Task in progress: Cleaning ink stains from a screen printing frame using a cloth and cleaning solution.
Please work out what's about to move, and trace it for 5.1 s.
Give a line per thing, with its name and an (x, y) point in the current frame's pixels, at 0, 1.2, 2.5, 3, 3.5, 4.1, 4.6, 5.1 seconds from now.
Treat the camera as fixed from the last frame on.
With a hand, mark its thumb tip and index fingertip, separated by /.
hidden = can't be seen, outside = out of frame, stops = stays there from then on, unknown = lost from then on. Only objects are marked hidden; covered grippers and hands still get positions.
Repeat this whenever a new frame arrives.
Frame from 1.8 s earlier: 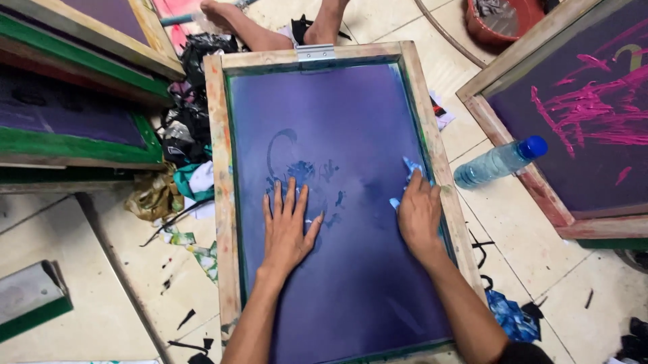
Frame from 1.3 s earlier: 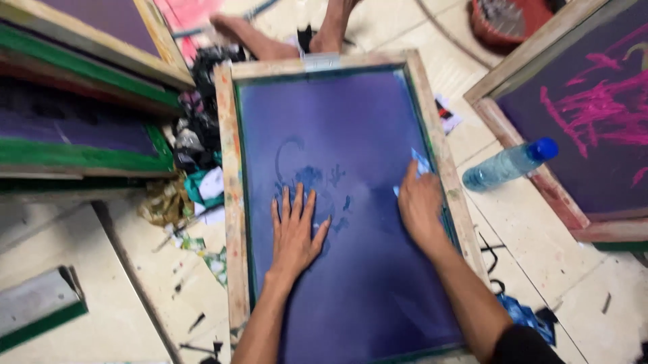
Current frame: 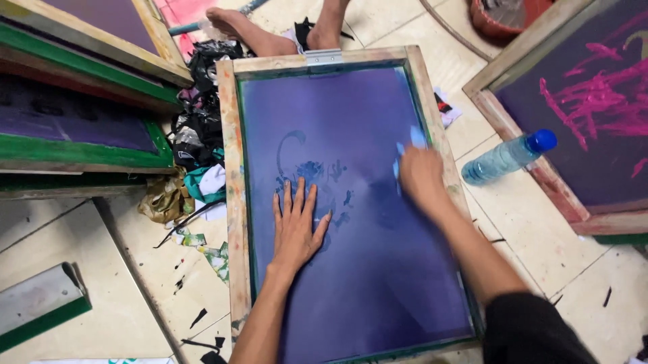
blue and white cleaning cloth: (411, 150) (349, 197) (281, 335) (280, 285) (287, 313) (396, 323) (376, 292) (358, 234)
left hand: (330, 215)/(315, 185) (249, 197)/(240, 174) (231, 205)/(237, 180) (225, 204)/(246, 180) (258, 198)/(257, 178) (274, 204)/(263, 181) stops
right hand: (408, 157)/(410, 163) (351, 218)/(345, 196) (271, 360)/(267, 357) (274, 312)/(264, 306) (272, 355)/(266, 341) (409, 339)/(394, 335) (379, 298)/(369, 290) (376, 251)/(362, 234)

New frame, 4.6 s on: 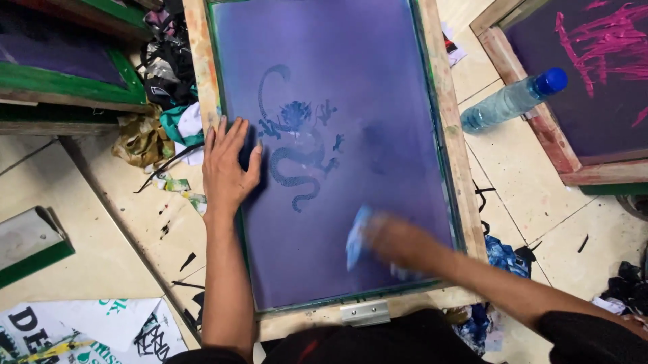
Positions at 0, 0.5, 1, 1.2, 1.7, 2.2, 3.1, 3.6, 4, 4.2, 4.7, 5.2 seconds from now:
wooden screen printing frame with purple mesh, dragon design and one green side: (334, 140) (332, 143) (341, 147) (339, 153) (336, 147) (334, 142) (333, 148) (338, 142) (336, 147) (337, 145) (334, 152) (334, 152)
blue and white cleaning cloth: (364, 239) (349, 182) (314, 196) (351, 108) (280, 135) (274, 177) (250, 155) (255, 184) (244, 130) (264, 219) (327, 163) (331, 162)
left hand: (260, 146)/(248, 121) (260, 148)/(248, 123) (261, 150)/(253, 126) (260, 151)/(250, 127) (255, 148)/(247, 126) (236, 141)/(229, 113) (199, 143)/(171, 117) (189, 149)/(171, 118) (190, 148)/(176, 117) (200, 146)/(186, 115) (300, 162)/(296, 132) (305, 161)/(293, 131)
right hand: (367, 244)/(358, 237) (367, 198)/(353, 182) (321, 207)/(320, 205) (351, 125)/(350, 109) (283, 147)/(281, 147) (288, 185)/(279, 181) (262, 175)/(256, 166) (265, 195)/(253, 190) (243, 161)/(229, 142) (270, 232)/(255, 224) (331, 179)/(324, 172) (342, 173)/(338, 167)

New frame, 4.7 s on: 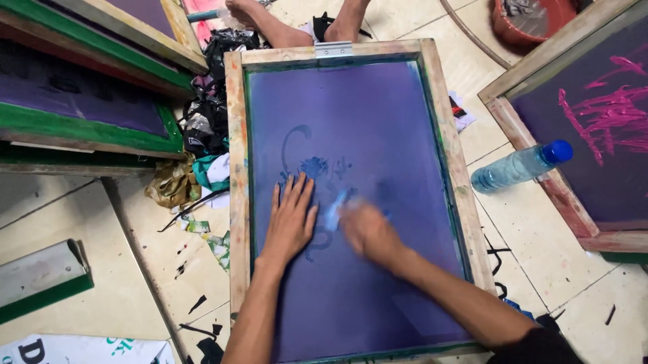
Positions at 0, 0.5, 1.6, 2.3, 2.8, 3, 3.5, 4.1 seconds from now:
wooden screen printing frame with purple mesh, dragon design and one green side: (352, 197) (352, 197) (352, 197) (352, 197) (352, 197) (352, 197) (351, 209) (375, 212)
blue and white cleaning cloth: (341, 209) (345, 209) (339, 80) (351, 303) (375, 243) (376, 235) (486, 264) (540, 276)
left hand: (316, 207)/(314, 180) (320, 207)/(311, 178) (317, 209)/(307, 181) (273, 193)/(287, 193) (271, 197)/(276, 177) (291, 196)/(291, 174) (321, 208)/(310, 179) (433, 205)/(412, 165)
right hand: (344, 226)/(338, 218) (355, 220)/(351, 214) (327, 93)/(332, 89) (353, 282)/(337, 270) (382, 267)/(395, 209) (372, 266)/(354, 260) (452, 220)/(451, 220) (494, 231)/(478, 201)

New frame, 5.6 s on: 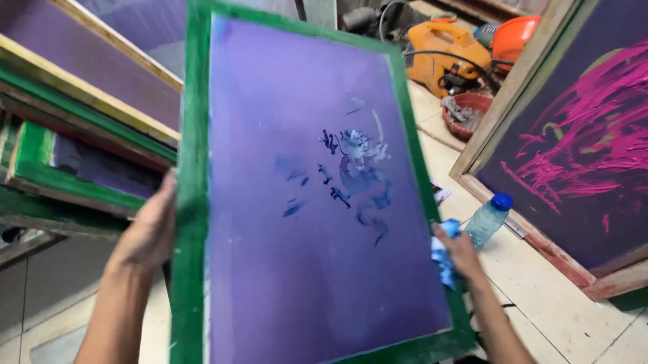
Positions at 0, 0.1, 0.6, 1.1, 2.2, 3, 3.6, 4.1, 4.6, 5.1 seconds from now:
wooden screen printing frame with purple mesh, dragon design and one green side: (316, 187) (324, 206) (337, 264) (337, 254) (334, 245) stops
blue and white cleaning cloth: (446, 253) (455, 258) (444, 290) (446, 287) (288, 225) (308, 196) (364, 210) (356, 209) (345, 196) (390, 198)
left hand: (171, 179)/(192, 167) (212, 208)/(212, 204) (262, 219)/(246, 213) (315, 185)/(304, 168) (274, 214)/(273, 206) (316, 197)/(302, 189) (299, 178)/(299, 169) (287, 202)/(282, 191) (290, 204)/(287, 194) (276, 200)/(269, 190)
right hand: (433, 225)/(443, 245) (441, 232)/(464, 252) (429, 268)/(453, 285) (434, 262)/(448, 251) (461, 231)/(464, 214) (486, 247)/(514, 249) (367, 219)/(374, 192) (353, 219)/(348, 211) (343, 209)/(342, 205) (385, 207)/(387, 197)

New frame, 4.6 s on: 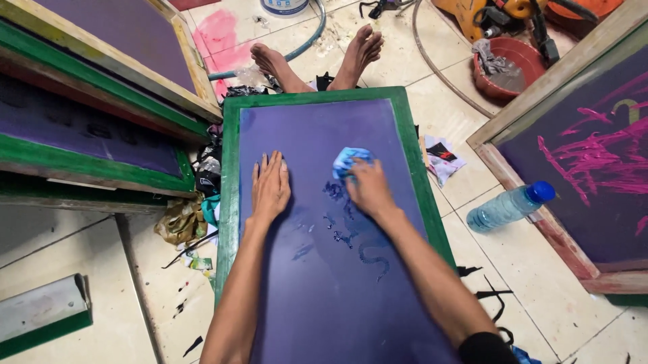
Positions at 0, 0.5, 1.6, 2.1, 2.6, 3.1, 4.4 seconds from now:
blue and white cleaning cloth: (351, 163) (408, 172) (344, 226) (364, 277) (379, 292) (346, 238) (346, 212)
left hand: (284, 167)/(280, 152) (266, 160)/(256, 146) (305, 167)/(300, 147) (286, 172)/(280, 158) (293, 172)/(284, 157) stops
right hand: (348, 180)/(347, 174) (399, 182)/(403, 170) (351, 237)/(345, 230) (356, 292)/(357, 285) (383, 311)/(382, 297) (350, 251)/(345, 241) (349, 224)/(342, 219)

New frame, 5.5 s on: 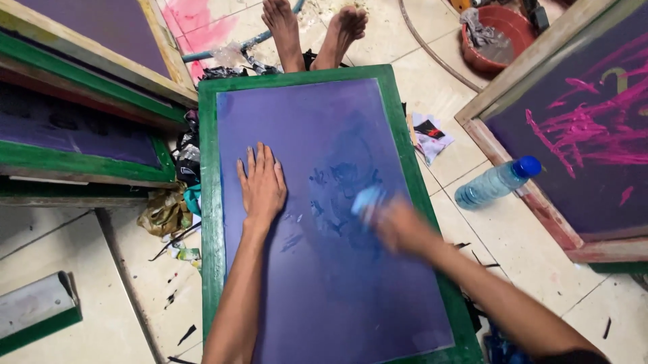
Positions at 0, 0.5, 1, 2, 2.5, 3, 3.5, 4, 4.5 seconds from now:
blue and white cleaning cloth: (369, 203) (368, 213) (317, 243) (287, 256) (321, 245) (320, 164) (301, 195) (305, 127) (355, 176)
left hand: (277, 165)/(267, 147) (278, 166)/(268, 147) (276, 169)/(268, 151) (263, 169)/(265, 152) (266, 171)/(265, 151) stops
right hand: (376, 220)/(365, 216) (364, 219)/(366, 212) (323, 265)/(314, 260) (292, 273)/(283, 276) (328, 272)/(330, 271) (316, 181)/(313, 182) (302, 213)/(303, 217) (295, 135)/(291, 138) (349, 197)/(353, 198)

